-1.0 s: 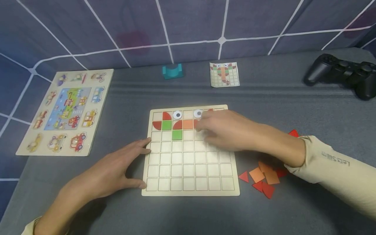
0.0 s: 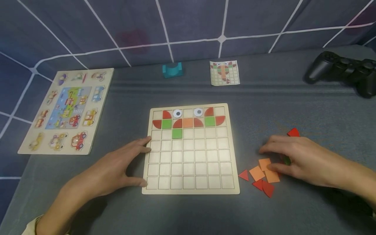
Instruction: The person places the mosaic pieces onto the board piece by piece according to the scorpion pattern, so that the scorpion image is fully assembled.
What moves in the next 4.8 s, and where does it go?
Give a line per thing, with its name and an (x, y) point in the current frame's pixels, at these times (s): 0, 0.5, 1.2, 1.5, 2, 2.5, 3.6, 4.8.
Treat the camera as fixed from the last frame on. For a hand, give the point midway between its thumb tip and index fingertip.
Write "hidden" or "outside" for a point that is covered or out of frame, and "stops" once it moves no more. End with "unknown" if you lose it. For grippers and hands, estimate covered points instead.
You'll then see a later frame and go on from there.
orange square tile: (265, 164) (266, 161) (270, 155) (264, 152) (228, 145) (193, 134) (187, 133) (188, 132)
right hand: (264, 164) (263, 165) (268, 159) (263, 157) (226, 150) (194, 138) (185, 133) (262, 153)

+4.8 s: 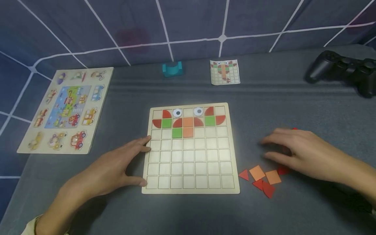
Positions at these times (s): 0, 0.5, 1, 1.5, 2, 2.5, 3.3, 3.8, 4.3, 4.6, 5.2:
green square tile: hidden (294, 163) (296, 166) (293, 157) (242, 137) (203, 133) (200, 131) stops
right hand: (262, 153) (286, 163) (294, 169) (289, 161) (242, 141) (206, 135) (203, 134) (209, 136) (242, 153) (263, 165) (283, 178)

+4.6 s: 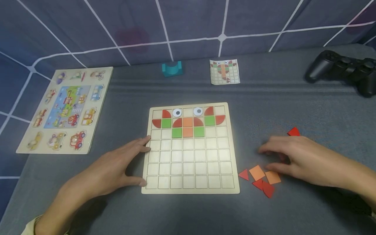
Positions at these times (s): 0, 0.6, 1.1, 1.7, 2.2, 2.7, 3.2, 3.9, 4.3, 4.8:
red quarter-circle tile: (282, 169) (283, 169) (282, 167) (283, 163) (258, 153) (201, 142) (177, 142) stops
right hand: (262, 165) (282, 178) (279, 176) (278, 167) (253, 158) (201, 148) (172, 144) (174, 148) (174, 148) (202, 148)

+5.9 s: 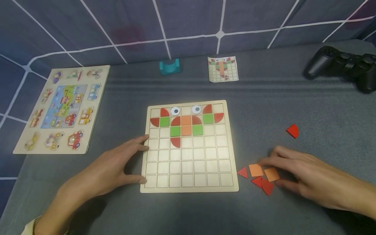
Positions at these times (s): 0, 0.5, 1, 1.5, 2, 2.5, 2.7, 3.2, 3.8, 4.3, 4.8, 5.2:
orange square tile: (272, 174) (269, 169) (257, 162) (215, 149) (189, 145) (186, 142) stops
right hand: (269, 178) (265, 174) (255, 168) (213, 154) (187, 147) (182, 144) (183, 144) (189, 146) (223, 160) (257, 185) (264, 191) (268, 194)

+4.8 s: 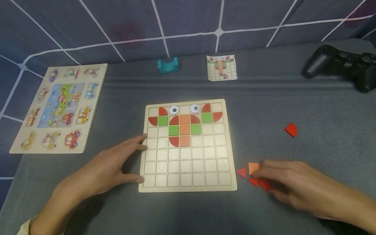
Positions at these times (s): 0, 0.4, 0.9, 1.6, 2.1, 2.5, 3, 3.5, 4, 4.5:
red quarter-circle tile: (265, 185) (269, 182) (272, 179) (268, 176) (225, 148) (198, 140) stops
right hand: (263, 190) (267, 193) (270, 188) (262, 182) (220, 154) (194, 144) (193, 142) (197, 142) (196, 141) (201, 140)

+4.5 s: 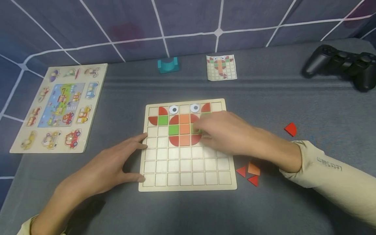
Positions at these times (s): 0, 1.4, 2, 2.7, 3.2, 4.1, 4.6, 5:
orange square tile: (254, 168) (260, 168) (235, 159) (187, 153) stops
right hand: (201, 139) (259, 174) (234, 164) (188, 154) (186, 155) (200, 150) (244, 148) (284, 132)

